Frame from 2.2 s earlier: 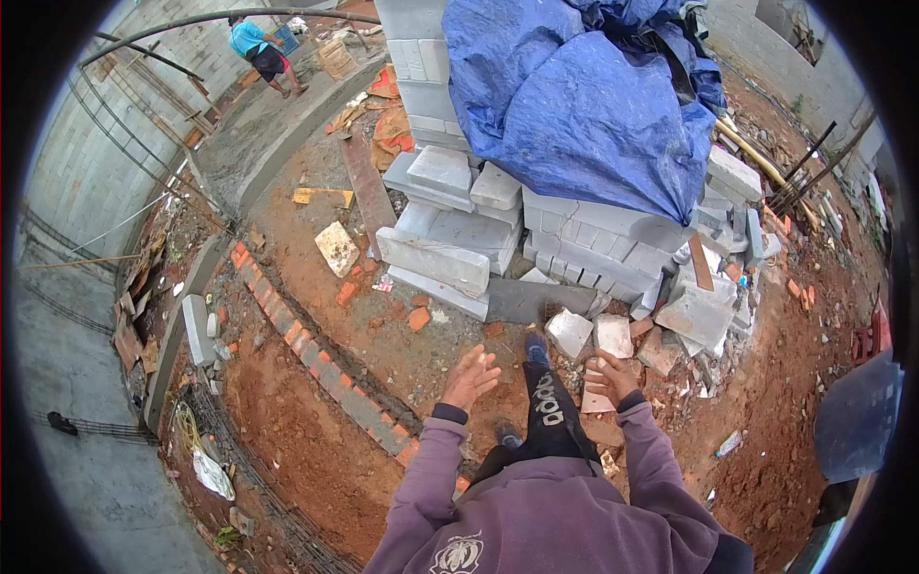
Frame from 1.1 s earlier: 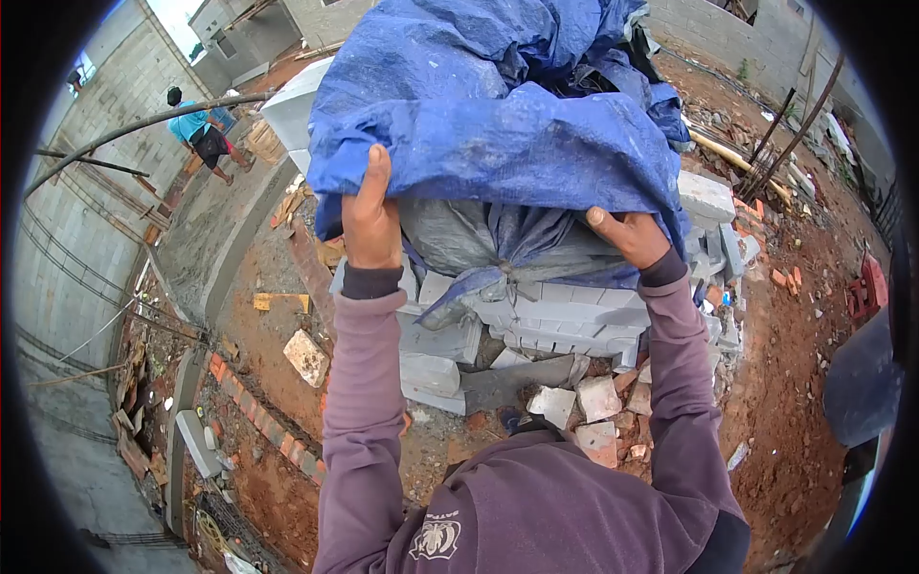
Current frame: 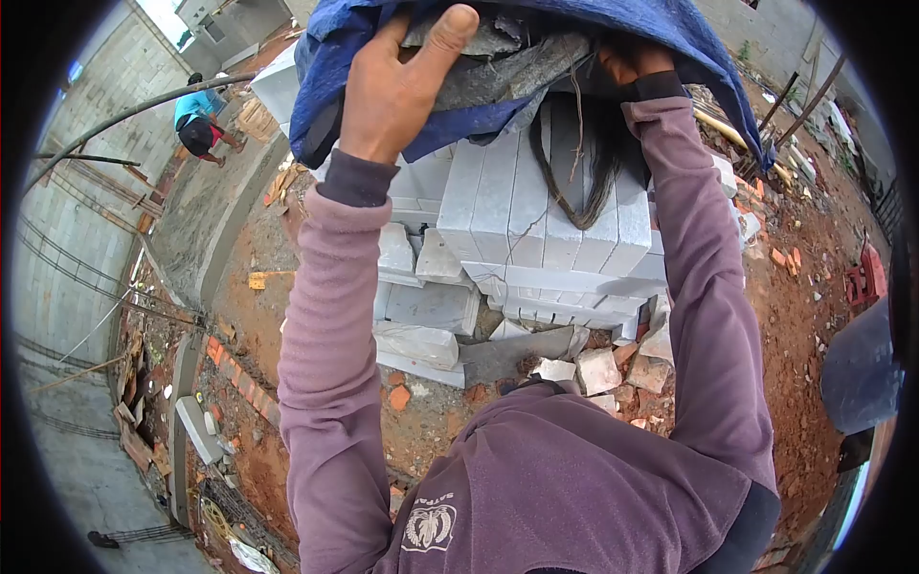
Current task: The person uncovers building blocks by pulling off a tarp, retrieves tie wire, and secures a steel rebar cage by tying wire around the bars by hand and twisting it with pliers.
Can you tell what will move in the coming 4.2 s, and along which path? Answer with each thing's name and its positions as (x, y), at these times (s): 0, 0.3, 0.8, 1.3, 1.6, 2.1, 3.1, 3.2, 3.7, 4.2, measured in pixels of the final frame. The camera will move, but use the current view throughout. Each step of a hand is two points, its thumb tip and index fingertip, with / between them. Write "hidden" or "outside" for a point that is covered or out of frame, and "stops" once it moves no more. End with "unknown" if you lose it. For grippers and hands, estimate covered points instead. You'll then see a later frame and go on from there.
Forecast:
blue tarp: (517, 36) (516, 49) (508, 75) (493, 103) (469, 143) (469, 143) (469, 143) (469, 143) hidden hidden
bent bundle of tie wire: (582, 194) (582, 194) (565, 184) (600, 331) hidden hidden hidden hidden hidden (413, 546)
thin strand of tie wire: (520, 247) (520, 247) (520, 247) (476, 282) (459, 297) (423, 343) (369, 413) (350, 453) outside outside
left hand: (470, 24)/(450, 33) (551, 107)/(529, 107) (518, 103)/(520, 82) (535, 174)/(532, 149) (480, 311)/(483, 295) (410, 374)/(389, 381) (374, 420)/(379, 414) (359, 454)/(362, 446) outside outside
right hand: (633, 0)/outside (652, 59)/(620, 44) (572, 246)/(569, 205) (602, 384)/(601, 355) (637, 455)/(641, 438) (572, 404)/(575, 394) (558, 382)/(557, 376) (548, 382)/(546, 377) (480, 430)/(478, 425) (420, 524)/(417, 517)

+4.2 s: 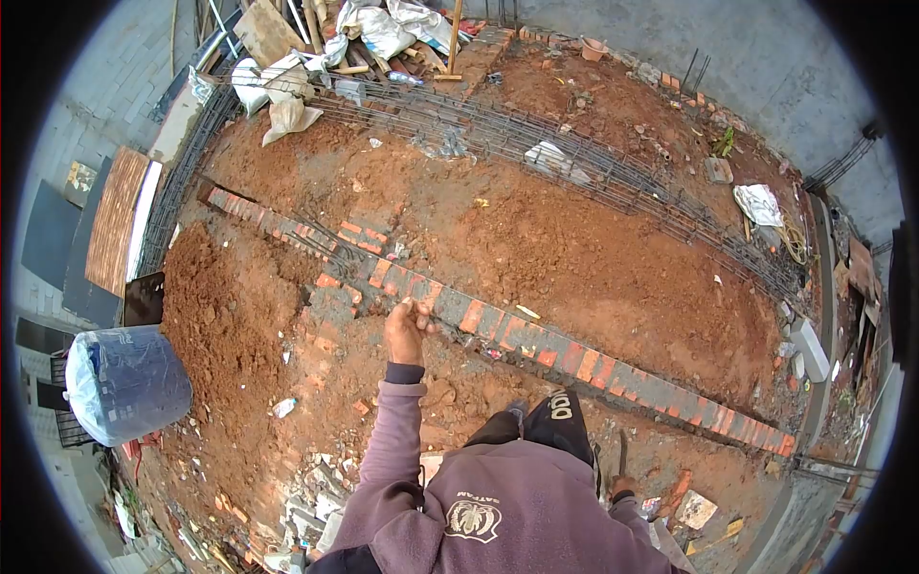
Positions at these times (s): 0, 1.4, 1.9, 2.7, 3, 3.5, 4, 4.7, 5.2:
bent bundle of tie wire: (622, 459) (552, 148) (558, 116) (563, 85) (578, 69) (606, 57) (589, 70) stops
thin strand of tie wire: (416, 298) (390, 50) outside outside outside outside outside outside outside
left hand: (403, 299)/(420, 309) (383, 46)/(387, 57) outside/(407, 4) outside outside outside outside outside outside
right hand: (610, 478)/(612, 477) (524, 103)/(531, 109) (523, 133)/(528, 141) (555, 34)/(560, 39) (566, 19)/(571, 23) (578, 6)/(580, 10) (575, 13)/(577, 17) outside outside

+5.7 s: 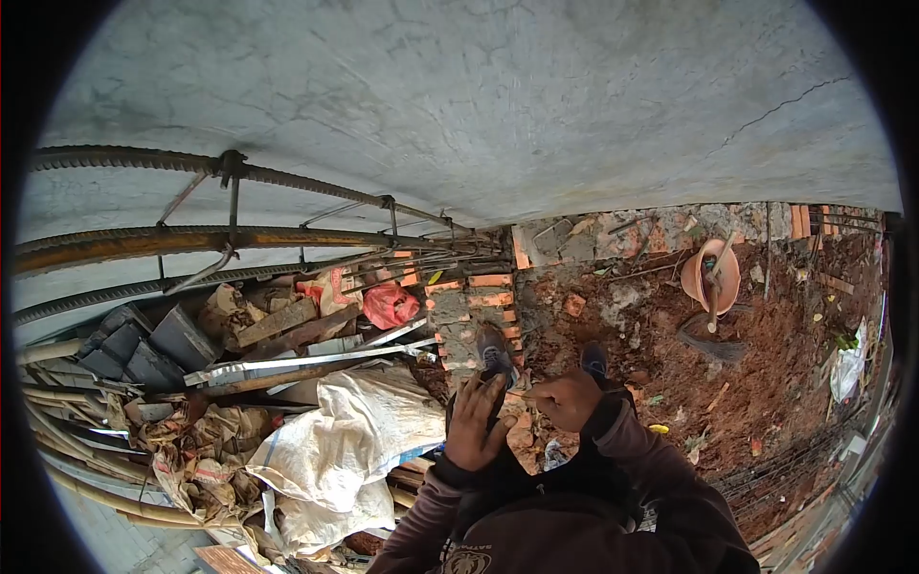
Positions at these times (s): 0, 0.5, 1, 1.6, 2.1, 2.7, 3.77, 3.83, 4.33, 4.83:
thin strand of tie wire: (520, 393) (480, 323) (500, 284) (571, 296) (614, 293) (610, 295) (613, 288) (613, 289) (613, 294) hidden
left hand: (513, 414)/(504, 384) (464, 331)/(469, 331) (431, 324)/(438, 324) (543, 324)/(543, 295) (604, 292)/(600, 291) (601, 292)/(603, 292) (613, 297)/(608, 298) stops
right hand: (538, 400)/(529, 397) (503, 313)/(496, 313) (563, 252)/(561, 250) (591, 292)/(588, 285) (628, 300)/(620, 287) (623, 297)/(615, 291) (620, 284)/(618, 275) (622, 285)/(620, 276) (619, 295)/(616, 288) unknown

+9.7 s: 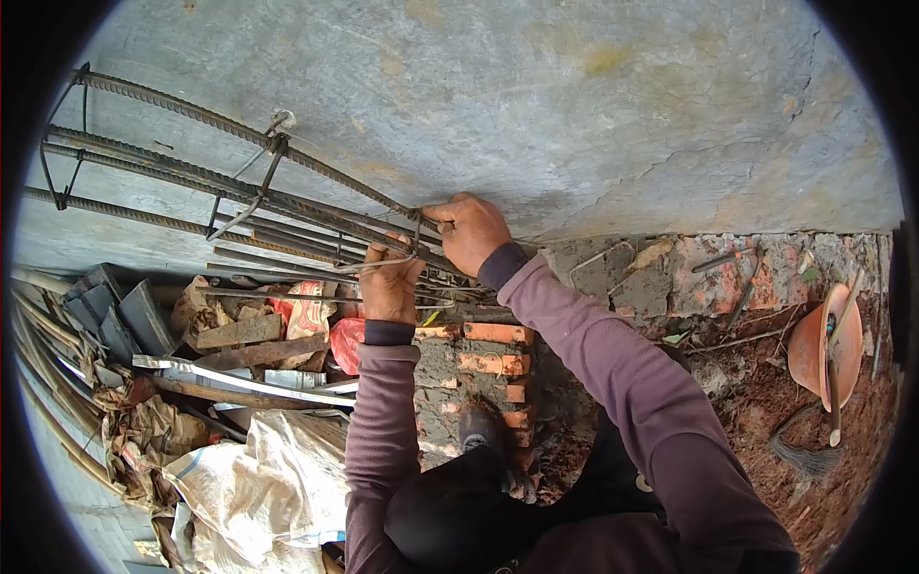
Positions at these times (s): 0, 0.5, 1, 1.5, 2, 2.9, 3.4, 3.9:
thin strand of tie wire: (419, 225) (420, 248) (424, 248) (423, 244) (419, 233) (425, 225) stops
left hand: (404, 253)/(394, 235) (405, 258)/(405, 247) (409, 251)/(411, 252) (404, 252)/(413, 248) (388, 234)/(400, 220) (396, 240)/(394, 224) stops
right hand: (446, 224)/(430, 209) (433, 254)/(430, 238) (432, 252)/(429, 239) (435, 239)/(434, 238) (438, 235)/(432, 229) (432, 231)/(440, 224) stops

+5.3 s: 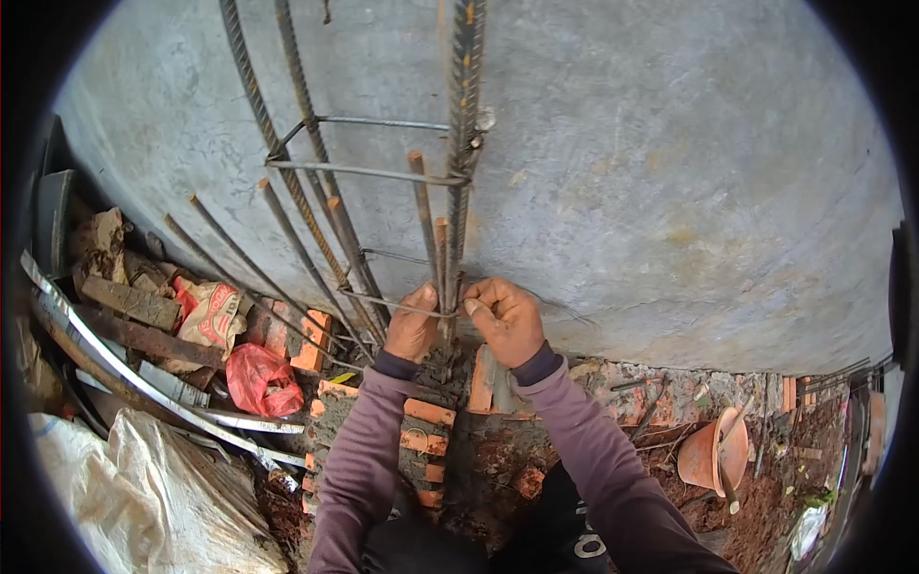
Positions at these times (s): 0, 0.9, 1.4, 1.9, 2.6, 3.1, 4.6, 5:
thin strand of tie wire: (467, 298) (508, 285) (478, 291) (467, 288) (471, 286) (471, 283) stops
left hand: (426, 287)/(450, 279) (414, 294)/(430, 272) (424, 298)/(430, 280) (430, 293)/(434, 272) (432, 293)/(430, 276) (434, 290)/(434, 266) (429, 271)/(454, 263) (435, 279)/(450, 263)
right hand: (468, 307)/(476, 312) (477, 315)/(486, 317) (482, 310)/(495, 316) (489, 290)/(492, 294) (482, 287)/(481, 289) (488, 281)/(489, 285) (502, 280)/(493, 270) (500, 280)/(497, 272)

